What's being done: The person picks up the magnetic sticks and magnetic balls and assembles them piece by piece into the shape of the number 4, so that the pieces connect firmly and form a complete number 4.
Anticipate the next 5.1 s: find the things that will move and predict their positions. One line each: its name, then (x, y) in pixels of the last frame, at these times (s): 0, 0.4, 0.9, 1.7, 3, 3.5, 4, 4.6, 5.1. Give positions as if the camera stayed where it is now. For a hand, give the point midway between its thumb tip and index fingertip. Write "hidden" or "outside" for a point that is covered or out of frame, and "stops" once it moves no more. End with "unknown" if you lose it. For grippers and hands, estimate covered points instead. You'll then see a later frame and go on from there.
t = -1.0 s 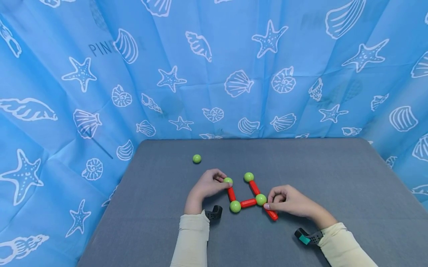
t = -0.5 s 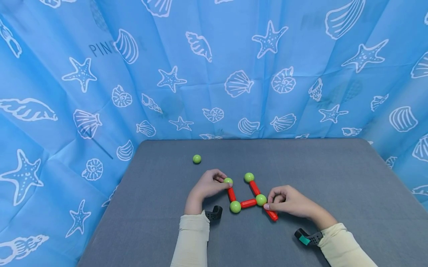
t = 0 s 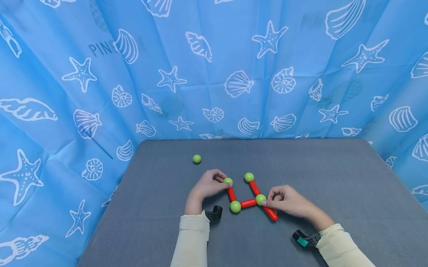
green magnetic ball: (197, 159) (197, 159) (197, 159) (197, 159) (197, 159) (197, 159) (197, 159) (197, 159) (207, 164)
left hand: (234, 182) (234, 182) (234, 182) (234, 182) (234, 182) (230, 176) (204, 160) (203, 157) (213, 164)

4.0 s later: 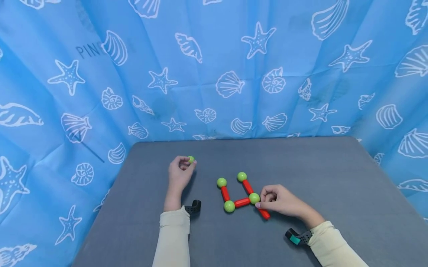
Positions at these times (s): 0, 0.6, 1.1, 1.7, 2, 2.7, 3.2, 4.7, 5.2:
green magnetic ball: (191, 159) (190, 160) (199, 165) (231, 189) (249, 210) (265, 224) (270, 224) (260, 227) hidden
left hand: (197, 161) (196, 158) (206, 165) (238, 192) (256, 212) (271, 227) (277, 227) (228, 201) unknown
right hand: (263, 205) (264, 205) (264, 205) (264, 203) (265, 202) (265, 202) (266, 202) (256, 198) unknown

